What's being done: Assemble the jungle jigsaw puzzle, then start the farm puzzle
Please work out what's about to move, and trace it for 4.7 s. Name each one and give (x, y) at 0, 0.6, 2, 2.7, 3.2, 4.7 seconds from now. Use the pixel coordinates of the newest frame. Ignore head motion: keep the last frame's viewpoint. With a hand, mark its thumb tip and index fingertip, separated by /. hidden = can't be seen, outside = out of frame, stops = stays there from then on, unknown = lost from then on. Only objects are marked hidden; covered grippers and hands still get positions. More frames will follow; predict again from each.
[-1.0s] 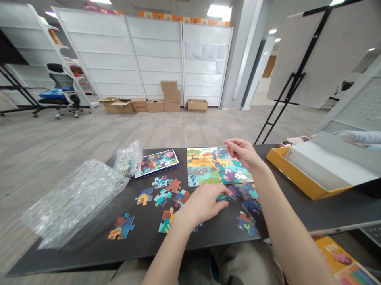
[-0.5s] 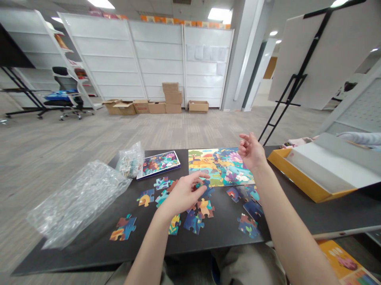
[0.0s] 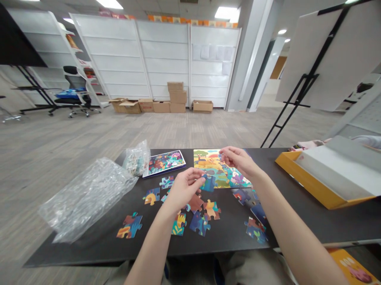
blue and teal puzzle piece: (208, 182) (210, 169) (201, 172) (201, 177) (213, 149) (221, 151)
left hand: (206, 179)/(204, 176) (208, 179)/(203, 178) (201, 172)/(199, 167) (201, 175)/(197, 172) (199, 175)/(198, 170) (202, 178)/(204, 176)
right hand: (223, 149)/(221, 154) (211, 167)/(209, 163) (204, 177)/(209, 181) (202, 178)/(203, 174) (215, 149)/(216, 146) (222, 150)/(222, 149)

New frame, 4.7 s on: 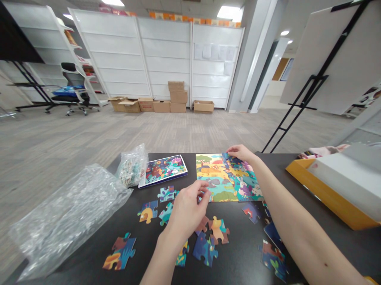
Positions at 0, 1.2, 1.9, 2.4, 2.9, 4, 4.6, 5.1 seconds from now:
left hand: (208, 191)/(210, 188) (209, 193)/(212, 192) (209, 195)/(212, 194) (203, 195)/(206, 193) (203, 199)/(206, 196) (218, 210)/(219, 210) (214, 213)/(215, 213) (210, 206)/(210, 204)
right hand: (226, 155)/(227, 154) (228, 160)/(228, 158) (229, 160)/(227, 157) (228, 142)/(226, 139) (264, 176)/(261, 175) (284, 240)/(277, 236) (261, 231)/(261, 226) (266, 224)/(267, 224)

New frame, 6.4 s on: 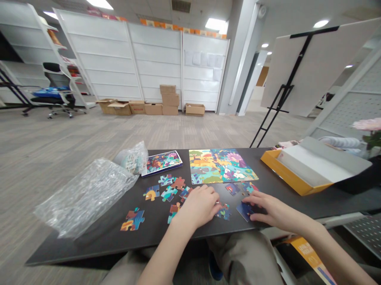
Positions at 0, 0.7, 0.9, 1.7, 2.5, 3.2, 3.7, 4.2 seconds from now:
dark navy corner puzzle piece: (245, 211) (244, 209) (246, 197) (192, 150) stops
left hand: (222, 207)/(216, 205) (208, 195)/(206, 196) (206, 193)/(204, 193) (171, 175)/(174, 174) (178, 176)/(180, 175) (199, 182)/(198, 183) (198, 180)/(199, 180) (194, 181)/(194, 181)
right hand: (250, 215)/(242, 204) (254, 218)/(244, 208) (251, 202)/(242, 192) (194, 154)/(195, 151) (195, 155)/(195, 152) (221, 152)/(220, 149) (260, 186)/(260, 187) (254, 196)/(257, 192)

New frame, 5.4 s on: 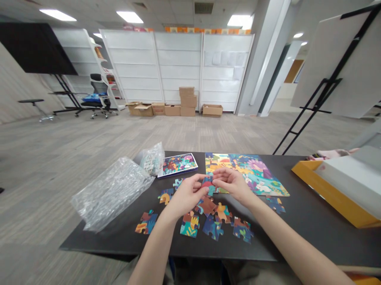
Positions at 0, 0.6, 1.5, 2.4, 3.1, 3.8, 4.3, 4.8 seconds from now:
red and teal puzzle piece: (208, 185) (211, 185) (213, 173) (210, 176) (211, 178) stops
left hand: (210, 189)/(211, 181) (208, 188)/(209, 180) (206, 190)/(210, 189) (211, 198)/(210, 196) (212, 199)/(210, 196) (202, 192)/(203, 188) (213, 216)/(206, 201) (212, 212)/(207, 200)
right hand: (212, 183)/(213, 175) (213, 184)/(211, 178) (214, 168)/(216, 167) (213, 175)/(212, 175) (210, 177)/(210, 175) (212, 175)/(211, 175) (212, 174)/(213, 176) (213, 173)/(214, 176)

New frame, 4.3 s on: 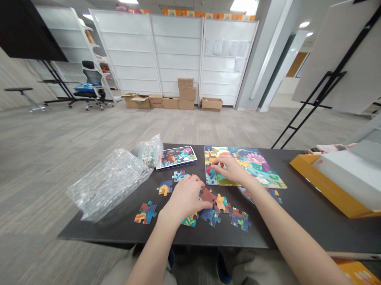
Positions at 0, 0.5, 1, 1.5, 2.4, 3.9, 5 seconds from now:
brown puzzle piece: (208, 196) (207, 195) (209, 191) (212, 180) (223, 168) stops
left hand: (211, 207)/(205, 192) (211, 203)/(206, 192) (209, 199)/(212, 187) (203, 178)/(207, 174) (207, 182)/(209, 173) (213, 190)/(215, 182) (213, 190)/(215, 181)
right hand: (212, 166)/(213, 168) (213, 166)/(214, 168) (219, 159)/(220, 163) (213, 176)/(212, 178) (220, 164)/(216, 164) (218, 173)/(216, 168) (218, 172)/(217, 171)

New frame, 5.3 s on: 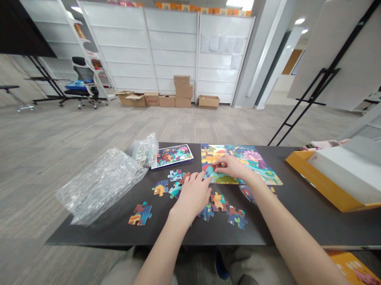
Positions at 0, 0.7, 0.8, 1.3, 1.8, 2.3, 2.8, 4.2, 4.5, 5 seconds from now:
orange and brown puzzle piece: (219, 202) (219, 202) (219, 202) (219, 202) (219, 203) (214, 181) (193, 170) (221, 201) stops
left hand: (210, 188)/(211, 180) (210, 188)/(211, 181) (210, 188)/(211, 181) (219, 202)/(215, 190) (223, 218)/(219, 197) (214, 188)/(214, 175) (195, 175)/(191, 161) (194, 175)/(197, 173) (179, 179)/(183, 175) (183, 183)/(190, 173)
right hand: (215, 170)/(213, 170) (215, 170)/(213, 167) (215, 170)/(213, 167) (217, 162)/(217, 161) (218, 162)/(217, 163) (217, 158)/(216, 161) (226, 145)/(225, 151) (250, 142)/(240, 145) (226, 155)/(221, 157) (221, 154)/(221, 158)

